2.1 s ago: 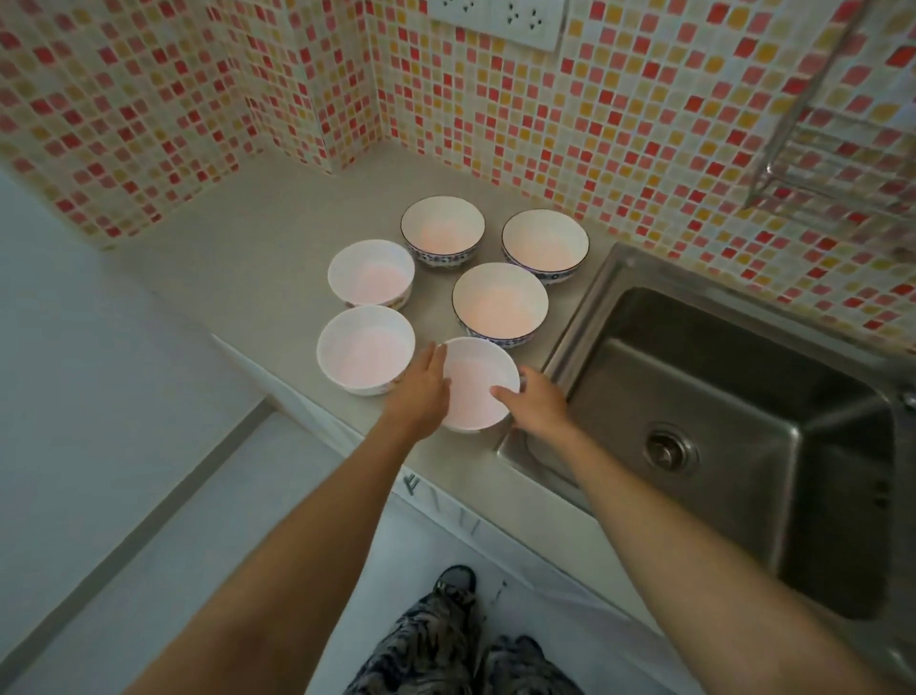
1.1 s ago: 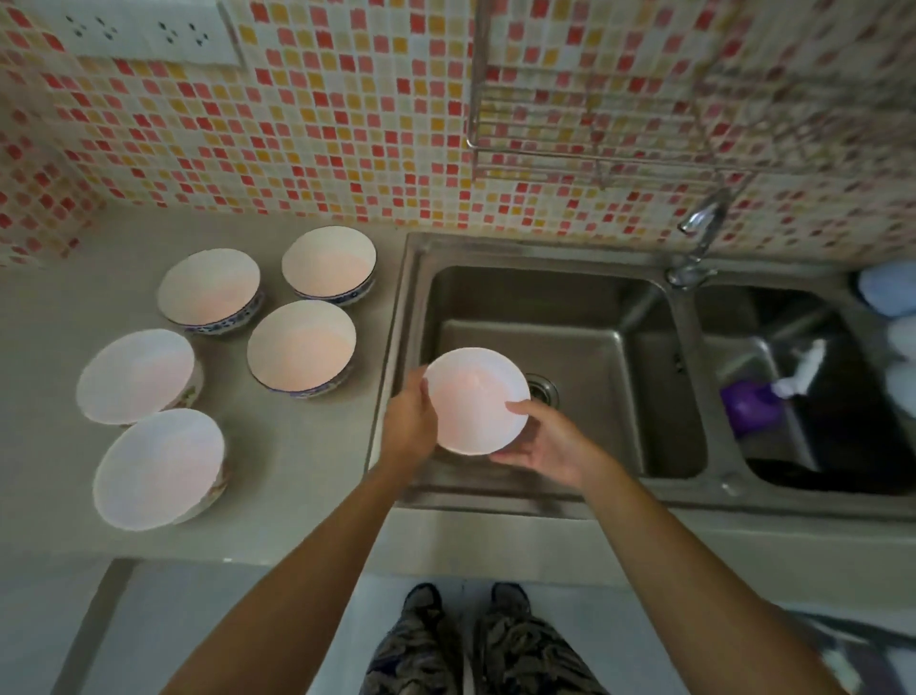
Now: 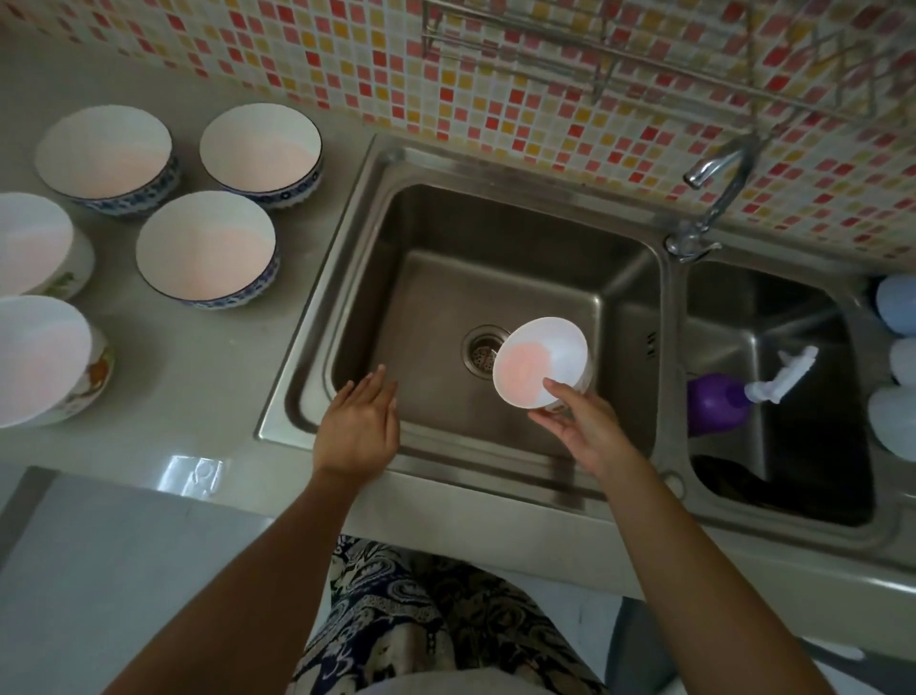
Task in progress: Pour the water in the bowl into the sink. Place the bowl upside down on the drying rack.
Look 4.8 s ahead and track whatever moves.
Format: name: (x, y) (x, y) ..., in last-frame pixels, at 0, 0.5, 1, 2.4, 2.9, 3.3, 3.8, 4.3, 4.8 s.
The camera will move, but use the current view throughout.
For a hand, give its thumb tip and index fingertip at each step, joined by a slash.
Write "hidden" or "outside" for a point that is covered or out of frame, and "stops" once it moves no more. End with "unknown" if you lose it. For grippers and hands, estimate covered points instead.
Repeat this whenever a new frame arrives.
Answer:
white bowl with gray cartoon print: (542, 364) (543, 362) (531, 361) (743, 178) outside outside outside (701, 4) (701, 4)
left hand: (391, 405)/(390, 387) (390, 406)/(390, 383) (391, 409)/(389, 379) (624, 69)/outside (604, 69)/outside (637, 66)/outside (629, 67)/outside (635, 67)/outside (542, 110)/outside
right hand: (539, 388)/(553, 373) (528, 384)/(564, 371) (514, 404)/(561, 361) (842, 195)/(761, 207) outside (714, 21)/outside (707, 68)/outside (701, 30)/outside (680, 55)/outside

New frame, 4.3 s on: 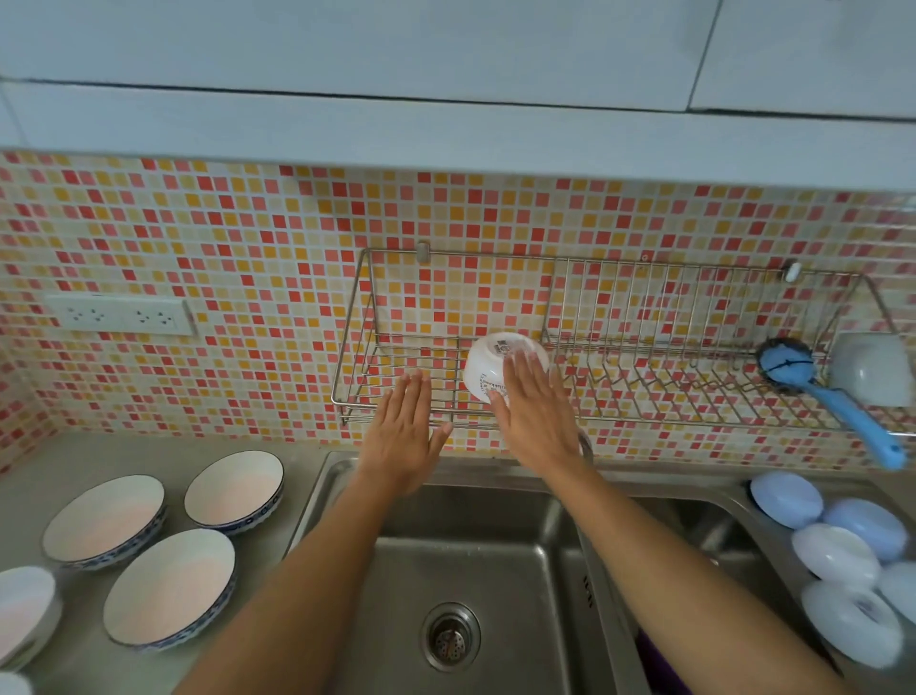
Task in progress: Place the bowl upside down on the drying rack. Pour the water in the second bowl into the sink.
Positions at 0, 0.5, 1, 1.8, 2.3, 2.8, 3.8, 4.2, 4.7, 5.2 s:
white bowl with green garden print: (13, 685) (13, 685) (13, 685) outside (214, 583) (425, 637) (469, 658) (460, 652) (450, 648) (446, 556)
left hand: (452, 422)/(427, 372) (409, 450)/(386, 398) (42, 607)/(3, 564) outside (114, 575)/(144, 553) (332, 658)/(340, 638) outside/(335, 691) outside/(339, 689) outside/(337, 688) (342, 573)/(340, 536)
right hand: (490, 392)/(510, 356) (477, 411)/(515, 372) (119, 588)/(149, 526) outside/(31, 671) (209, 614)/(221, 595) (430, 674)/(439, 656) (447, 692)/(490, 651) outside/(481, 639) outside/(468, 637) (466, 557)/(470, 564)

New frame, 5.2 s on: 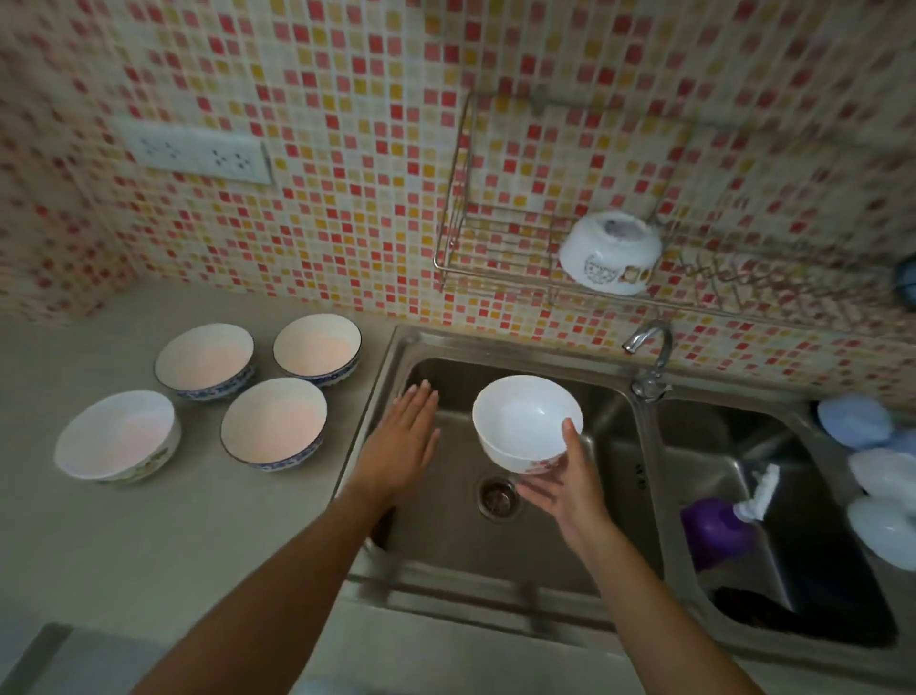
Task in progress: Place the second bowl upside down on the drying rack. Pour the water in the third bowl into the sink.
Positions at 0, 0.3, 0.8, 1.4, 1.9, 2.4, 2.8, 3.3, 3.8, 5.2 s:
white bowl with green garden print: (527, 424) (543, 342) (556, 206) (509, 227) (508, 238) stops
white bowl with teddy bear print: (119, 437) (119, 437) (119, 437) (119, 437) (119, 437) (119, 437) (119, 437) (119, 437) (119, 437) (304, 393)
left hand: (441, 425)/(432, 394) (463, 286)/(459, 238) (475, 289)/(469, 239) (474, 287)/(468, 232) (475, 288)/(468, 234) (525, 261)/(514, 210) (529, 256)/(513, 215) (484, 296)/(466, 241) (163, 382)/(143, 346) (236, 360)/(258, 376)
right hand: (558, 426)/(551, 434) (608, 340)/(567, 355) (577, 203)/(594, 213) (515, 268)/(524, 196) (518, 266)/(522, 214) (572, 256)/(614, 228) (576, 263)/(619, 230) (537, 289)/(564, 259) (248, 397)/(257, 372) (305, 413)/(313, 408)

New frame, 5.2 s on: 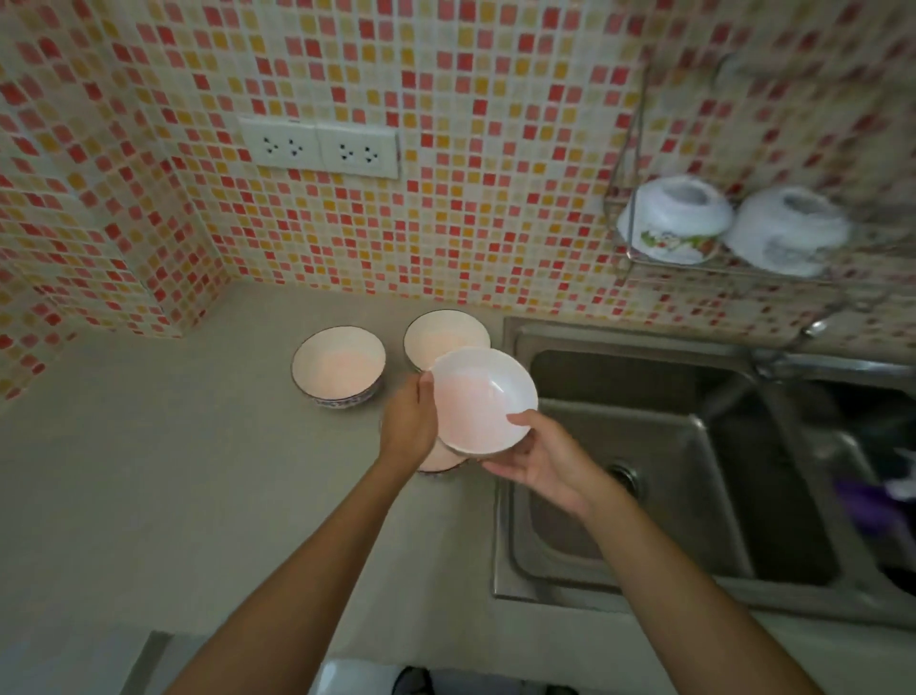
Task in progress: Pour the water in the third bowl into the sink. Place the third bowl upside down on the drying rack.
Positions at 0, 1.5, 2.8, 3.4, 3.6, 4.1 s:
white bowl with teddy bear print: (482, 401) (687, 509) (710, 419) (814, 229) (800, 179) (695, 201)
left hand: (425, 372)/(440, 387) (622, 540)/(589, 512) (659, 374)/(646, 323) (694, 294)/(683, 241) stops
right hand: (504, 424)/(501, 417) (700, 539)/(723, 505) (783, 416)/(759, 422) outside/(869, 234) (862, 175)/(855, 175) (718, 246)/(743, 162)

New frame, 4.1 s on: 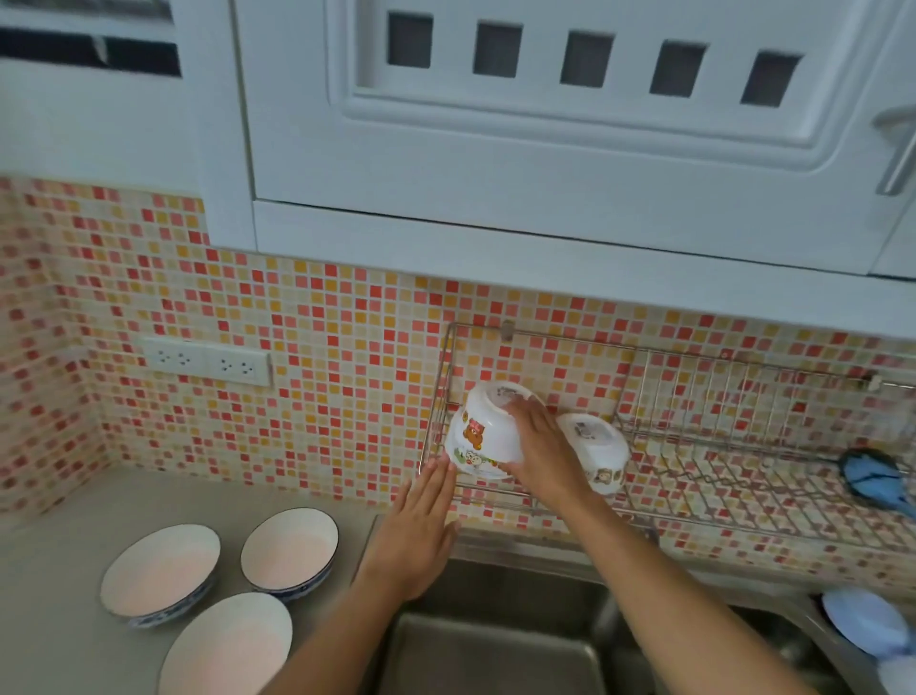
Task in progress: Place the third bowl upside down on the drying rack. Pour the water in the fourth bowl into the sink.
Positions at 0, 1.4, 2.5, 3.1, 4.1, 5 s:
blue floral patterned bowl: (225, 649) (225, 649) (225, 649) (241, 678) outside outside
left hand: (460, 515)/(452, 463) (521, 476)/(496, 426) (190, 660)/(155, 616) (191, 662)/(197, 649) outside outside
right hand: (500, 465)/(507, 399) (549, 471)/(586, 434) (264, 649)/(305, 620) outside/(284, 668) outside outside

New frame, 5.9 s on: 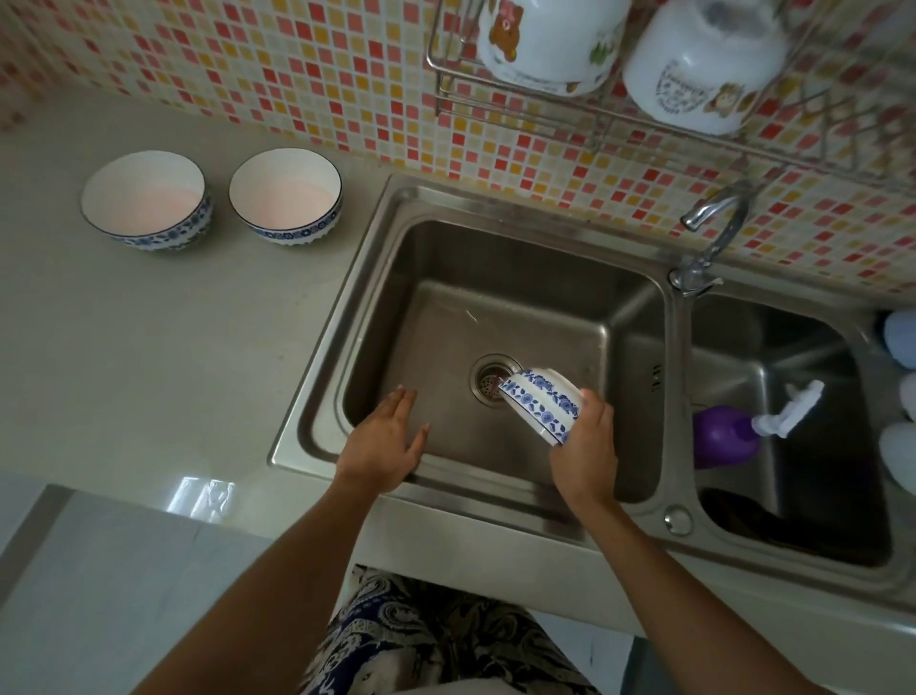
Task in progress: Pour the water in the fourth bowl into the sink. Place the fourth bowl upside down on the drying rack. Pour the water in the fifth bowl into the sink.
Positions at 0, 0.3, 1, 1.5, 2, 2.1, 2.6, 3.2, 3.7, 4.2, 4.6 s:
blue floral patterned bowl: (542, 404) (543, 385) (625, 255) (819, 67) outside outside outside (700, 51) (722, 39) stops
left hand: (429, 421)/(414, 382) (441, 401)/(423, 357) (578, 84)/outside (594, 93)/(588, 4) (589, 93)/outside (587, 98)/(584, 4) (589, 92)/outside (591, 96)/(586, 3) (626, 58)/outside (609, 80)/outside (364, 157)/(336, 92)
right hand: (551, 447)/(582, 395) (561, 416)/(593, 378) (655, 310)/(655, 268) (896, 109)/(859, 108) outside outside (732, 100)/outside (701, 141)/(741, 16) (693, 81)/(769, 13) (700, 76)/(785, 1) (552, 94)/(567, 47)

